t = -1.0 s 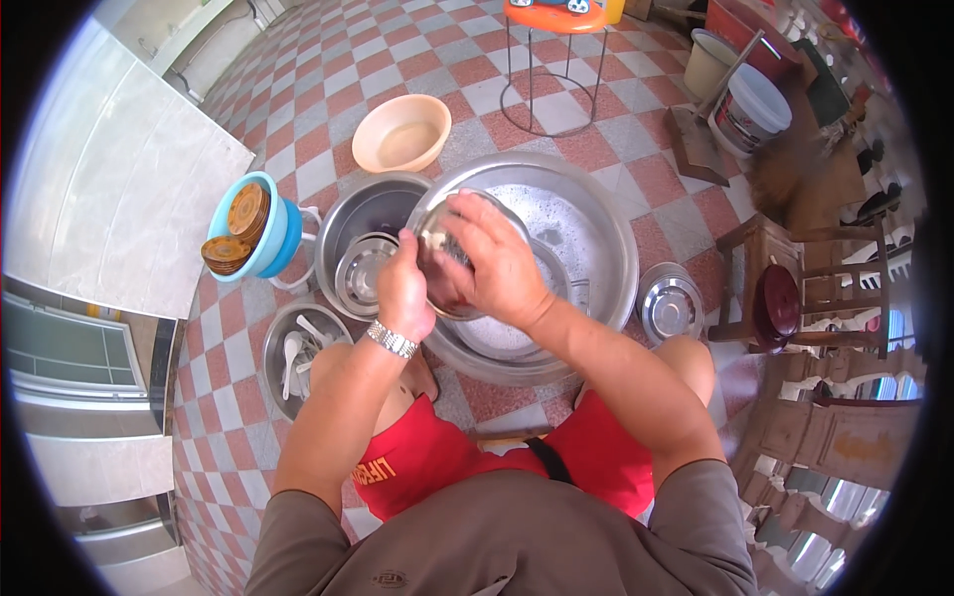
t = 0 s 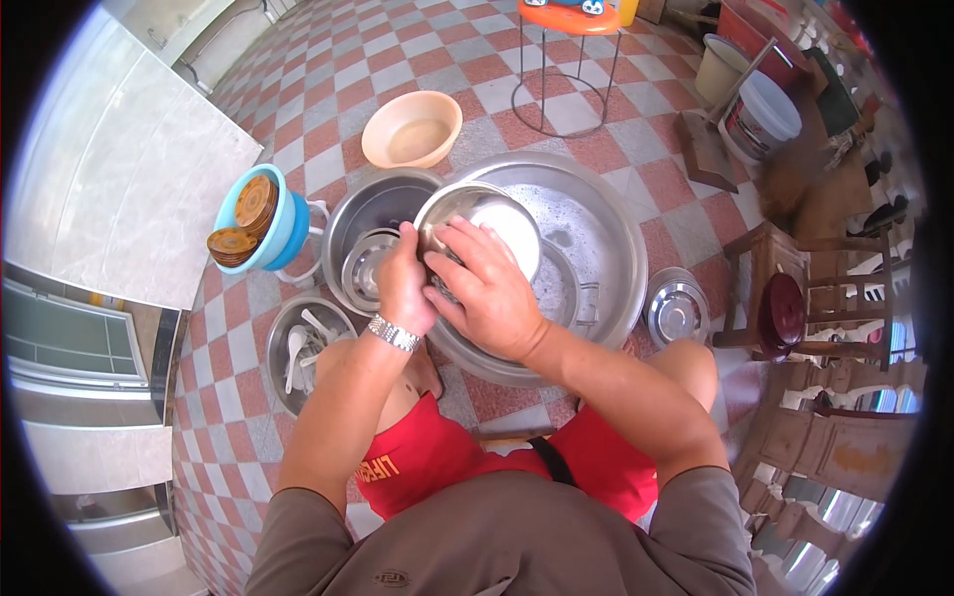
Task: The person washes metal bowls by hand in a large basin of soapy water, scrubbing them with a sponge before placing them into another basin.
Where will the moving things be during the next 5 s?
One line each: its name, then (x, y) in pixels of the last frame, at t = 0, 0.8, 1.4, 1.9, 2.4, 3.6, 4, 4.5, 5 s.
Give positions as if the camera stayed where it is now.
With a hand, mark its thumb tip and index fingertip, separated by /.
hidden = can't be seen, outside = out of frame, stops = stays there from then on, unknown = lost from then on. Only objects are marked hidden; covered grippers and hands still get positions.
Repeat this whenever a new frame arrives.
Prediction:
stainless steel bowl: (477, 243) (480, 254) (493, 234) (500, 269) (504, 295) (518, 281) (509, 298) (515, 244) (504, 246)
steel wool scrubber: (443, 276) (532, 226) (559, 266) (580, 314) hidden hidden hidden (584, 288) (575, 290)
peach plastic basin: (411, 131) (411, 131) (411, 131) (411, 131) (411, 131) (420, 117) (351, 135) (262, 358) (346, 452)
left hand: (409, 225)/(435, 229) (417, 228)/(440, 235) (504, 277)/(485, 284) (515, 330)/(497, 307) (403, 179)/(397, 172) (409, 152)/(414, 149) (337, 200)/(343, 193) (284, 430)/(287, 425) (383, 512)/(385, 506)
right hand: (441, 285)/(444, 250) (514, 229)/(528, 206) (568, 195)/(532, 234) (549, 282)/(548, 299) (557, 281)/(560, 278) (567, 278)/(564, 265) (563, 292)/(567, 281) (561, 261)/(560, 263) (548, 258)/(547, 259)

